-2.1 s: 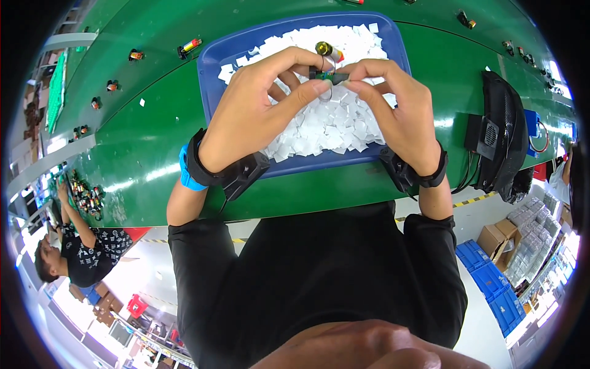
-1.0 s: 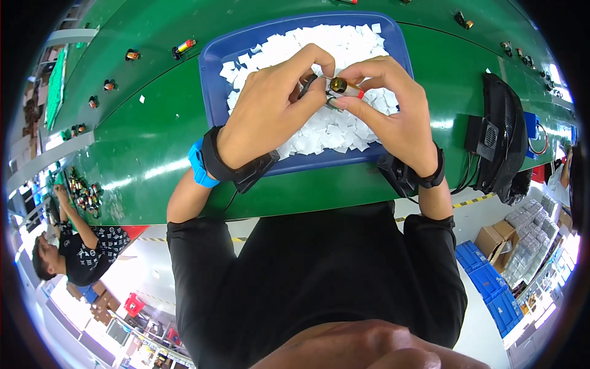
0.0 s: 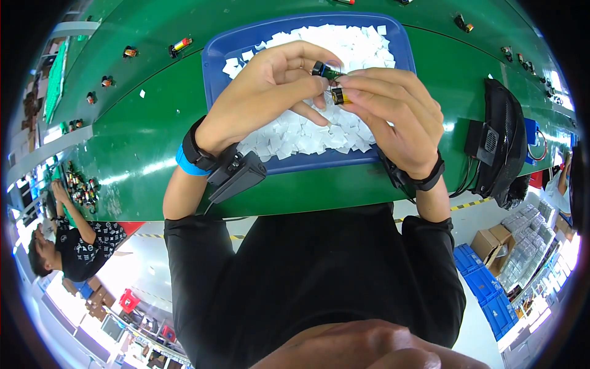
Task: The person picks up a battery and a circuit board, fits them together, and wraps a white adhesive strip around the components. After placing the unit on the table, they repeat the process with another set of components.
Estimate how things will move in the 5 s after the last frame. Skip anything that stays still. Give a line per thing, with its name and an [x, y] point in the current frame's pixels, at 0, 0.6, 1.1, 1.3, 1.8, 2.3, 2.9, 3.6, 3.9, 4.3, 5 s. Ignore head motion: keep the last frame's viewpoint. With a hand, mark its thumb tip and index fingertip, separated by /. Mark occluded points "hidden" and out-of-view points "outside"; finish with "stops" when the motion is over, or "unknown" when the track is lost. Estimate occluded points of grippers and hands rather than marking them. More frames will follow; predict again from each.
battery and circuit board assembly: [334, 84] [341, 79] [350, 67] [355, 72] [358, 77] [354, 70] [347, 65] [287, 27] [264, 16] [238, 6] [238, 6]
battery and circuit board assembly: [344, 1] [344, 1] [344, 1] [344, 1] [344, 1] [344, 1] [344, 1] [344, 1] outside [356, 71] [335, 67]
white adhesive square: hidden hidden hidden hidden hidden hidden hidden hidden hidden [359, 73] [347, 83]
left hand: [324, 78]/[341, 65] [344, 96]/[353, 74] [343, 83]/[348, 48] [346, 90]/[352, 56] [345, 93]/[353, 61] [350, 88]/[347, 55] [341, 76]/[347, 63] outside outside [333, 63]/[327, 50] [318, 61]/[320, 59]
right hand: [344, 103]/[353, 90] [358, 88]/[364, 81] [358, 94]/[366, 73] [364, 87]/[365, 69] [367, 81]/[354, 75] [373, 70]/[352, 72] [363, 79]/[364, 57] [351, 91]/[352, 61] [353, 92]/[352, 67] [365, 78]/[365, 61] [357, 90]/[357, 73]

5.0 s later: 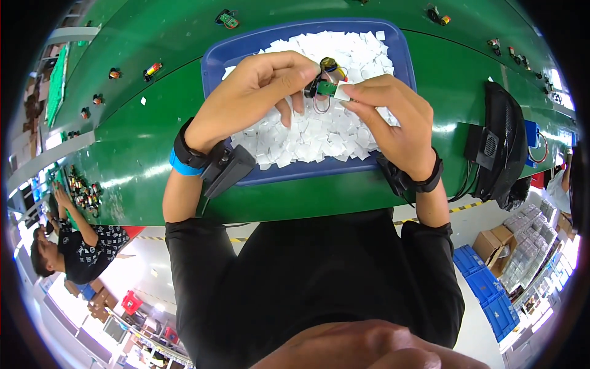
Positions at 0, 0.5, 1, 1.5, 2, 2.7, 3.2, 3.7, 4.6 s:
battery and circuit board assembly: [328, 79] [339, 82] [338, 89] [341, 97] [343, 92] [330, 86] [334, 88] [342, 64] [360, 84]
left hand: [312, 72]/[315, 69] [335, 98]/[330, 83] [323, 92]/[324, 80] [327, 93]/[326, 82] [332, 109]/[330, 82] [329, 89]/[340, 68] [346, 103]/[347, 84] [336, 80]/[334, 54] [339, 100]/[340, 67]
right hand: [352, 100]/[351, 83] [353, 91]/[355, 79] [368, 77]/[362, 57] [348, 96]/[346, 74] [353, 99]/[357, 79] [350, 103]/[353, 90] [353, 99]/[361, 84] [364, 89]/[370, 73] [356, 96]/[361, 78]

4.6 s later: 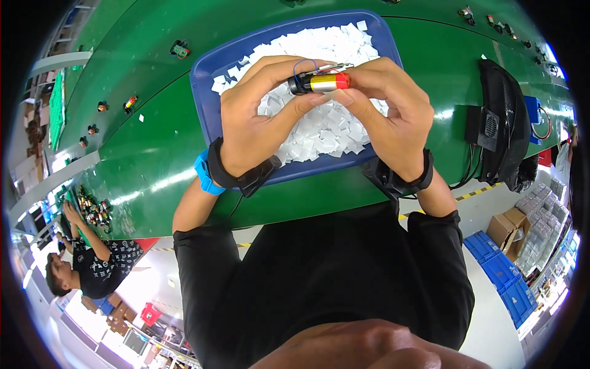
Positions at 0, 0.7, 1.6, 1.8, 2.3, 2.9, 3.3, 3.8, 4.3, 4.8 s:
battery and circuit board assembly: [320, 81] [324, 86] outside outside [229, 4] [214, 16] stops
battery and circuit board assembly: [293, 1] [293, 1] [293, 1] [293, 1] [274, 7] [306, 117] [318, 98] [317, 92] [319, 78] [312, 77]
white adhesive square: hidden hidden [336, 78] [347, 71] [336, 80] [321, 108] [322, 105] [325, 102] [329, 91] [329, 84]
left hand: [321, 99]/[316, 66] [318, 93]/[319, 69] outside/[236, 3] outside [276, 4]/outside [302, 110]/[302, 107] [307, 111]/[304, 104] [299, 120]/[302, 111] [308, 87]/[308, 94] [310, 102]/[303, 85]
right hand: [337, 93]/[339, 73] [335, 95]/[335, 83] [339, 84]/[348, 52] [348, 80]/[359, 64] [340, 87]/[346, 71] [328, 111]/[331, 97] [332, 109]/[343, 105] [338, 101]/[341, 100] [338, 99]/[341, 96] [338, 89]/[339, 79]

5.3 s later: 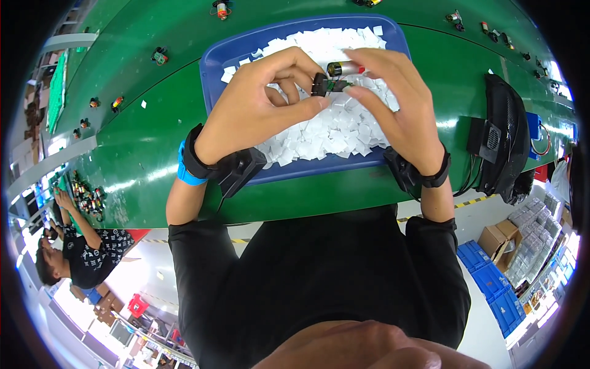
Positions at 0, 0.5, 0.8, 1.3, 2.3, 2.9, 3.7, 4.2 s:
battery and circuit board assembly: [336, 78] [341, 83] [325, 101] [333, 89] [337, 74] [342, 87] [336, 108] [335, 110]
left hand: [321, 101]/[315, 78] [319, 99]/[325, 75] [321, 86]/[324, 84] [319, 76]/[328, 84] [334, 91]/[331, 62] [338, 106]/[341, 67] [338, 118]/[337, 106] [345, 124]/[333, 118]
right hand: [360, 81]/[359, 61] [357, 97]/[361, 79] [347, 108]/[348, 97] [351, 104]/[357, 90] [356, 92]/[364, 78] [357, 97]/[357, 81] [353, 94]/[354, 75] [344, 105]/[345, 89]

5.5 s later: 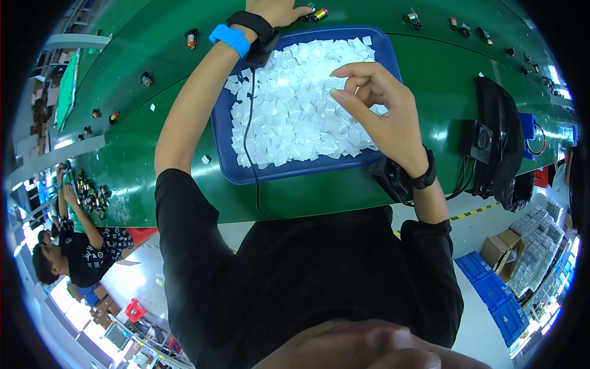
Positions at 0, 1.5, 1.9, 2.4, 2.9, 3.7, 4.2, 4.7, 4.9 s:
battery and circuit board assembly: [315, 14] [332, 76] [332, 75] [329, 74] [329, 81] [334, 89] [329, 99] [322, 104] [311, 108]
white adhesive square: hidden [341, 88] [345, 85] [342, 87] [331, 95] hidden hidden hidden hidden
left hand: [312, 9]/outside [323, 82]/[323, 77] [330, 92]/[328, 79] [327, 92]/[327, 73] [318, 85]/[322, 73] [321, 97]/[320, 84] [312, 91]/[323, 94] [311, 85]/[326, 81] [312, 81]/[335, 84]
right hand: [338, 98]/[337, 77] [342, 99]/[346, 77] [349, 88]/[353, 76] [348, 88]/[350, 80] [352, 83]/[346, 58] [342, 100]/[349, 82] [340, 106]/[343, 91] [334, 112]/[340, 102] [329, 118]/[332, 109]

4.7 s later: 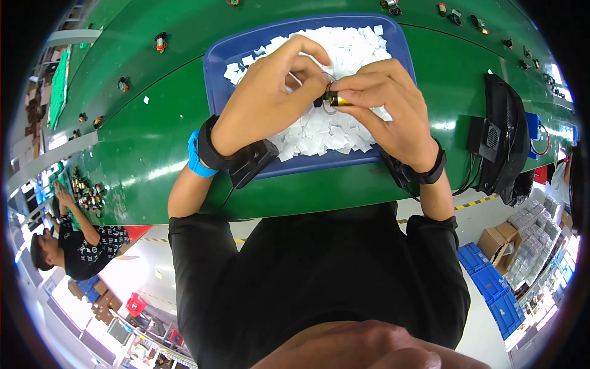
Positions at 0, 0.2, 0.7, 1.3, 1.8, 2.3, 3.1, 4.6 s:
battery and circuit board assembly: [334, 98] [321, 102] [332, 92] [340, 83] [338, 77] [341, 63] [345, 75] [338, 61]
left hand: [318, 74]/[334, 70] [319, 70]/[344, 74] [316, 80]/[336, 81] [337, 99]/[346, 80] [339, 88]/[347, 67] [333, 78]/[340, 51] [335, 92]/[347, 60] [338, 81]/[339, 55]
right hand: [342, 105]/[351, 94] [337, 112]/[343, 102] [345, 103]/[353, 95] [356, 91]/[363, 86] [356, 87]/[365, 77] [358, 82]/[359, 69] [361, 88]/[357, 69] [373, 75]/[365, 72]

